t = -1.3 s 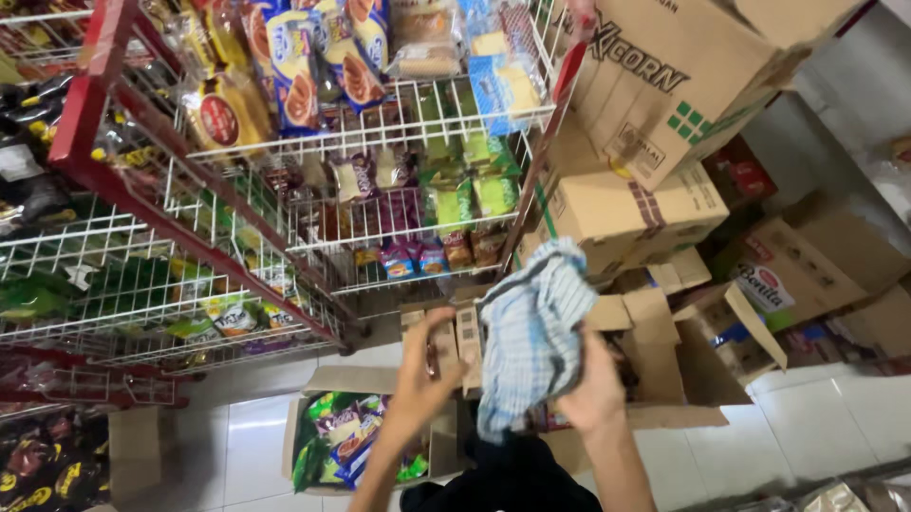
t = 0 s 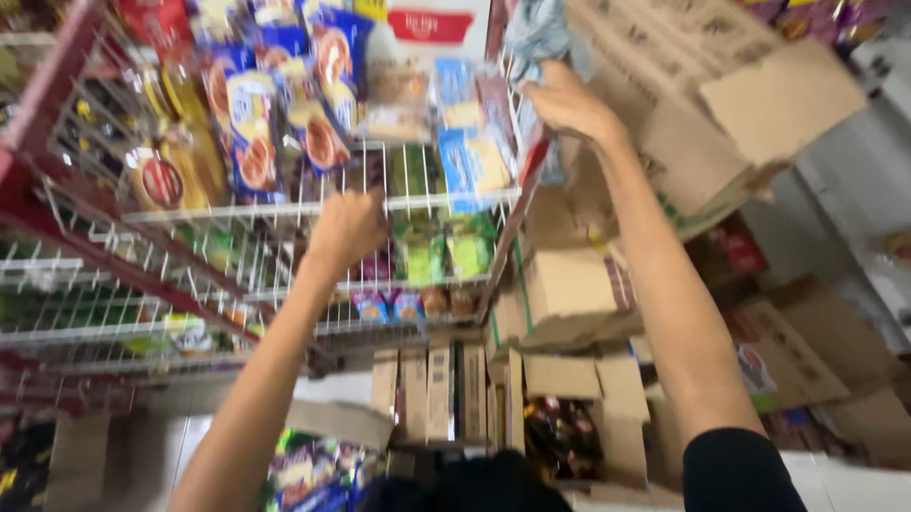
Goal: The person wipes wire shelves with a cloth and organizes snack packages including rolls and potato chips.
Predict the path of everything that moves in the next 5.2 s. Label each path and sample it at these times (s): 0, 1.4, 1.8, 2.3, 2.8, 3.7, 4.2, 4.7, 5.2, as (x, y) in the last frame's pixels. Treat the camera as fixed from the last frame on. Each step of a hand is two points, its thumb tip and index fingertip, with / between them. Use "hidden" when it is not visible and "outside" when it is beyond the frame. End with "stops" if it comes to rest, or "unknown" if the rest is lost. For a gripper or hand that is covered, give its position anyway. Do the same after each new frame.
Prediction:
blue and white checkered cloth: (538, 50) (541, 8) outside (530, 25) (532, 76) (544, 120) (530, 129) (533, 127) (546, 147)
left hand: (382, 217)/(371, 209) (378, 162)/(353, 128) (372, 160)/(351, 137) (369, 158)/(350, 133) (375, 151)/(354, 133) (373, 160)/(359, 150) (377, 157)/(356, 147) (370, 158)/(356, 156) (381, 159)/(361, 155)
right hand: (520, 81)/(520, 59) (515, 33)/outside outside (545, 34)/(548, 17) (509, 38)/(504, 8) (516, 36)/(525, 2) (520, 46)/(527, 13) (514, 46)/(524, 9) (526, 54)/(528, 43)

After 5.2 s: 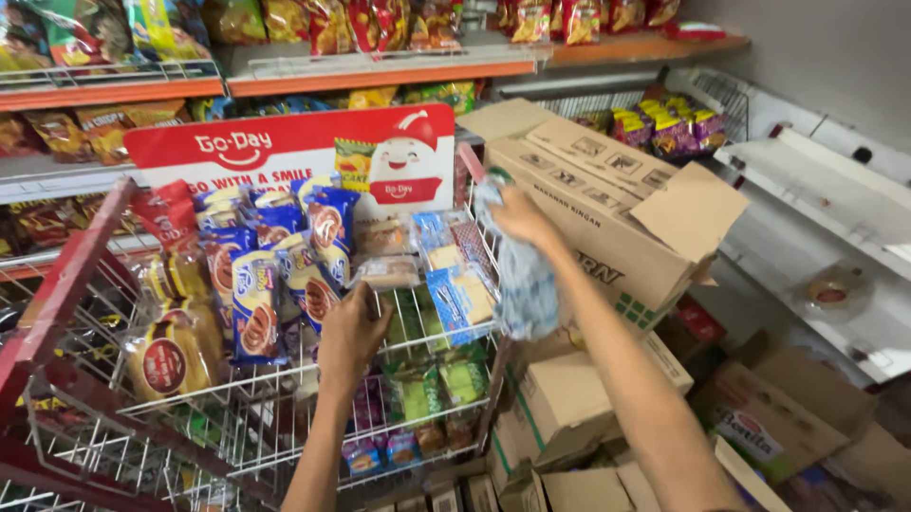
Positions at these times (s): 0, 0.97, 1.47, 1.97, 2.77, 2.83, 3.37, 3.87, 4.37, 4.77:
blue and white checkered cloth: (520, 267) (538, 318) (530, 337) (520, 350) (472, 325) (454, 310) (378, 342) (381, 299) (362, 323) (373, 341)
left hand: (388, 303)/(370, 303) (384, 307)/(371, 307) (377, 300)/(367, 297) (371, 303)/(362, 304) (369, 296)/(360, 301) (365, 294)/(356, 299) (278, 349)/(260, 338) (282, 352)/(275, 340) (285, 347)/(279, 340) (278, 346)/(272, 342)
right hand: (487, 202)/(485, 194) (540, 306)/(565, 292) (522, 344)/(540, 330) (514, 353)/(517, 345) (479, 312)/(495, 283) (462, 301)/(472, 268) (377, 361)/(394, 372) (396, 313)/(402, 286) (366, 321)/(381, 313) (368, 344)/(385, 337)

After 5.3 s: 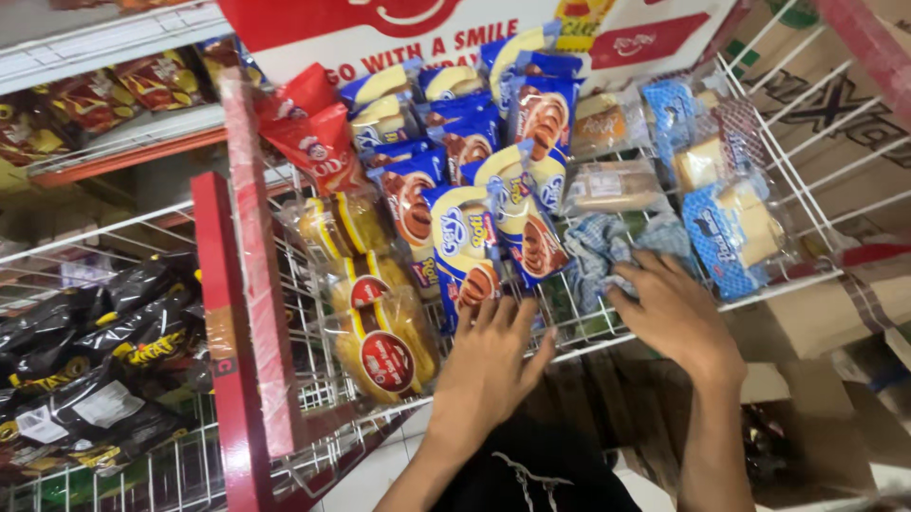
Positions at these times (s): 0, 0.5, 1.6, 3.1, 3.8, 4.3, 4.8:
blue and white checkered cloth: (615, 249) (617, 264) (641, 301) (553, 324) (558, 310) (718, 319) (695, 336)
left hand: (550, 336)/(527, 311) (551, 332)/(526, 312) (553, 332)/(523, 298) (540, 324)/(513, 293) (531, 331)/(514, 318) (524, 357)/(510, 342) (498, 379)/(498, 367)
right hand: (612, 286)/(618, 259) (616, 288)/(628, 264) (655, 350)/(658, 320) (563, 354)/(570, 336) (575, 292)/(579, 273) (662, 282)/(659, 270) (715, 342)/(729, 333)

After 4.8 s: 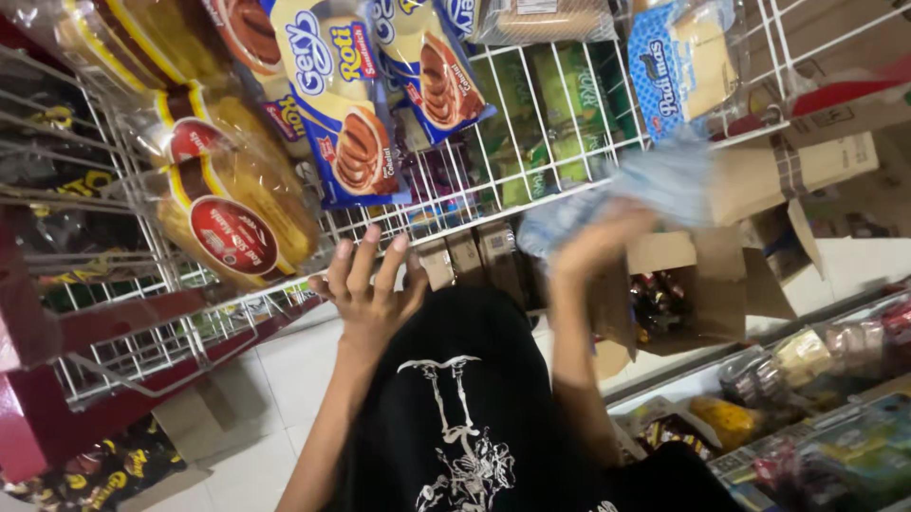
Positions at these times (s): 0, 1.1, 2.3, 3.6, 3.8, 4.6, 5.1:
blue and white checkered cloth: (626, 196) (446, 252) hidden outside (54, 268) (69, 200) (84, 75)
left hand: (408, 253)/(400, 240) (446, 302)/(401, 301) (336, 167)/(380, 137) (75, 291)/outside (126, 368)/(6, 246) (50, 188)/outside outside
right hand: (644, 200)/(663, 191) (473, 265)/(474, 240) (489, 144)/(455, 123) (354, 360)/(323, 324) (364, 288)/(353, 254) (338, 249)/(350, 231) (358, 250)/(362, 238)

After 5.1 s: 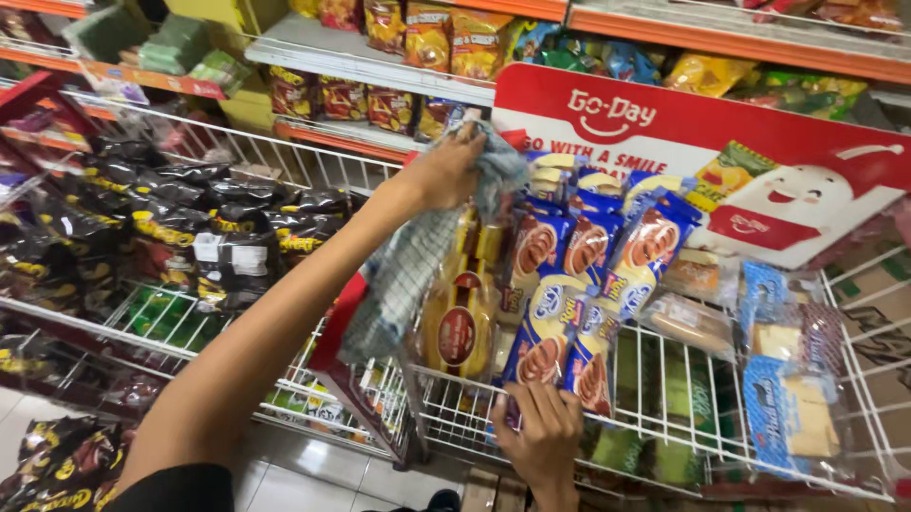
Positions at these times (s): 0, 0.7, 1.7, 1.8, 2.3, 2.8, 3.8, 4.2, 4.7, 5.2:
blue and white checkered cloth: (434, 228) (432, 379) (428, 422) (424, 417) (431, 414) (480, 468) (464, 403) (459, 408) (452, 414) (454, 392)
left hand: (475, 177)/(480, 133) (429, 419)/(426, 384) (398, 403)/(412, 391) (402, 406)/(406, 391) (431, 425)/(418, 403) (459, 437)/(481, 452) (453, 398)/(453, 392) (475, 364)/(471, 358) (459, 388)/(460, 384) (456, 362)/(454, 357)
right hand: (502, 395)/(510, 389) (502, 401)/(512, 403) (509, 401)/(518, 403) (512, 401)/(519, 402) (513, 448)/(532, 427) (474, 497)/(497, 464) (527, 483)/(519, 463) (519, 454)/(506, 448) (546, 453)/(536, 442) (555, 475)/(541, 467)

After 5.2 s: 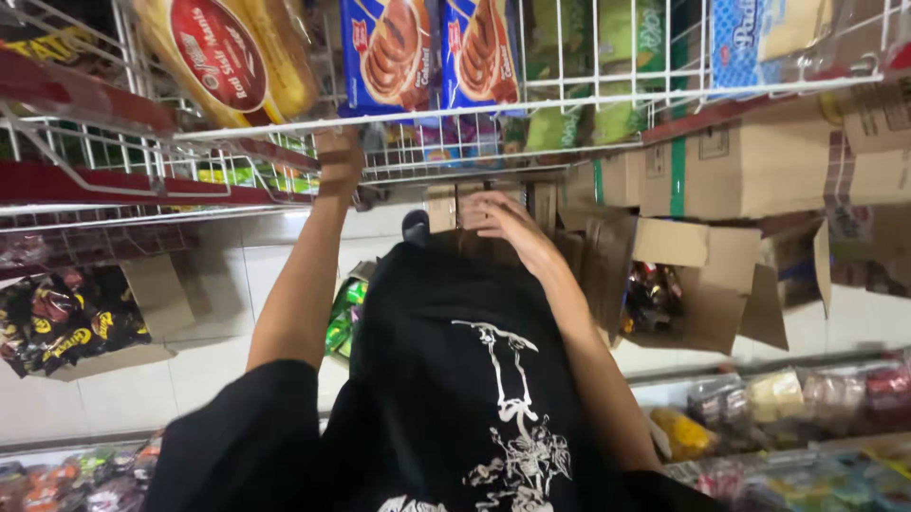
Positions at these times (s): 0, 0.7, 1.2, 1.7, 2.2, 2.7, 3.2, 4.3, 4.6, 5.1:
blue and white checkered cloth: (363, 149) (468, 124) (462, 122) (491, 97) (492, 143) hidden hidden (422, 151) (408, 168) hidden
left hand: (348, 112)/(346, 108) (457, 116)/(451, 103) (460, 132)/(464, 108) (466, 97)/(461, 76) (484, 141)/(487, 138) (467, 143)/(463, 138) (410, 173)/(403, 168) (400, 154)/(403, 149) (398, 180)/(406, 177) (354, 222)/(311, 200)
right hand: (485, 197)/(471, 194) (556, 233)/(540, 227) (606, 273)/(583, 266) (583, 268)/(564, 257) (569, 228)/(552, 217) (517, 196)/(504, 188) (469, 186)/(496, 145) (482, 222)/(472, 164) (409, 208)/(428, 140) (348, 126)/(348, 89)

